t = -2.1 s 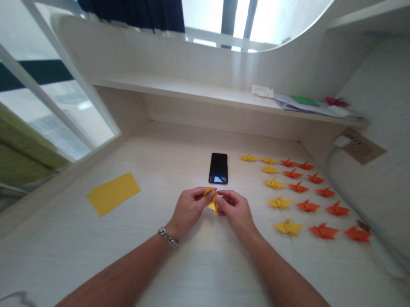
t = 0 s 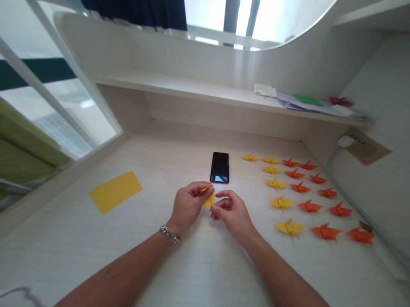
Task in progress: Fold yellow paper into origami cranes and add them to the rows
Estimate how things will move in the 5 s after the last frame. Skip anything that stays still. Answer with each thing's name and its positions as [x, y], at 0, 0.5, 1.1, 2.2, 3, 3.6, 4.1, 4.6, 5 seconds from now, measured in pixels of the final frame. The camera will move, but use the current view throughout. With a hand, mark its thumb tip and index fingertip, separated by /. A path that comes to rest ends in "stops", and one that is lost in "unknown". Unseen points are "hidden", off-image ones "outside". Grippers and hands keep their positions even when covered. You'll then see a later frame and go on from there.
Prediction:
partly folded yellow origami paper: [209, 200] [214, 202] [218, 201] [219, 201] [219, 203] [218, 203] [219, 200] stops
left hand: [213, 190]/[213, 187] [218, 196]/[220, 189] [219, 202]/[222, 188] [218, 195]/[223, 192] [222, 200]/[222, 196] [221, 197]/[222, 198] [222, 199]/[221, 194] [224, 200]/[222, 193] [224, 202]/[222, 191]
right hand: [211, 207]/[217, 198] [217, 199]/[219, 196] [222, 197]/[221, 193] [220, 199]/[220, 194] [221, 198]/[218, 194] [221, 198]/[218, 195] [222, 196]/[219, 193] stops

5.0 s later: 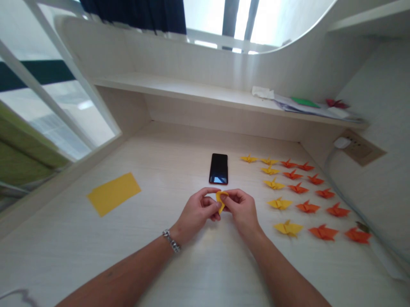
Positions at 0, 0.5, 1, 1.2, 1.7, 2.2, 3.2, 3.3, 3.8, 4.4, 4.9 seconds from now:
left hand: [224, 204]/[221, 192] [226, 213]/[223, 190] [219, 197]/[220, 197] [219, 200]/[219, 198] [215, 194]/[217, 192] [215, 199]/[216, 195] [223, 207]/[222, 207] [223, 208]/[222, 209] [220, 202]/[219, 210] [219, 203]/[220, 208] [218, 199]/[218, 205]
right hand: [223, 195]/[223, 194] [226, 193]/[226, 193] [220, 197]/[220, 197] [218, 201]/[219, 202] [219, 200]/[220, 200] [222, 202]/[220, 195] [221, 200]/[224, 191] [220, 200]/[221, 200] [224, 196]/[223, 198] [221, 200]/[219, 204] [220, 200]/[222, 197]

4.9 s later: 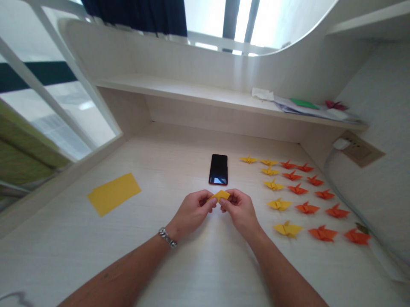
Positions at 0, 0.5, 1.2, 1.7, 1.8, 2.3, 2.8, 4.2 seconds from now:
partly folded yellow origami paper: [221, 196] [219, 202] [217, 200] [216, 195] [216, 195] [217, 197] [218, 203] [218, 205]
left hand: [217, 199]/[217, 206] [220, 204]/[217, 211] [213, 195]/[209, 188] [216, 199]/[215, 195] stops

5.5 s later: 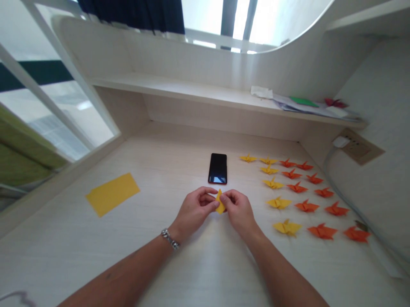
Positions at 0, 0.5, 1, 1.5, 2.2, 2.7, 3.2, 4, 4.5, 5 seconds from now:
partly folded yellow origami paper: [220, 203] [214, 207] [211, 203] [211, 202] [217, 192] [218, 193] [216, 200] [215, 193] [218, 195] [218, 195]
left hand: [220, 202]/[218, 194] [218, 197]/[217, 199] [214, 193]/[212, 198] [215, 194]/[214, 195] [217, 199]/[215, 188] stops
right hand: [220, 195]/[220, 200] [214, 201]/[217, 205] [209, 208]/[212, 211] [215, 200]/[215, 208] [222, 195]/[221, 186] [224, 193]/[219, 197] [218, 202]/[225, 198] [220, 197]/[218, 194] [221, 196]/[218, 189] [222, 195]/[222, 187]

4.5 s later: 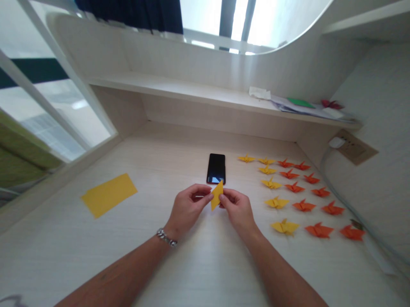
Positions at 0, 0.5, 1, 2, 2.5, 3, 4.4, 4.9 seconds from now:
right hand: [220, 196]/[217, 190] [221, 196]/[221, 187] [217, 201]/[219, 197] [218, 200]/[225, 193] [212, 205]/[216, 203] [218, 198]/[218, 196] stops

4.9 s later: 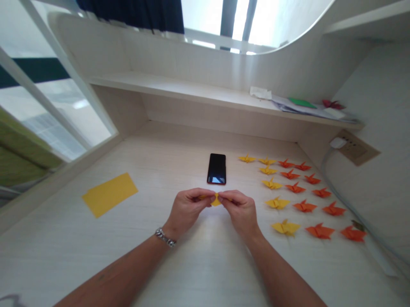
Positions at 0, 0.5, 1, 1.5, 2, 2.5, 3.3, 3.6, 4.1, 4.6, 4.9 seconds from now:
partly folded yellow origami paper: [216, 200] [216, 200] [216, 201] [217, 206] stops
left hand: [215, 200]/[216, 194] [214, 200]/[215, 196] [215, 201]/[215, 198] [217, 204]/[217, 201] [217, 205]/[219, 202] [215, 205]/[218, 204] [217, 205]/[218, 202] [216, 204]/[217, 199] stops

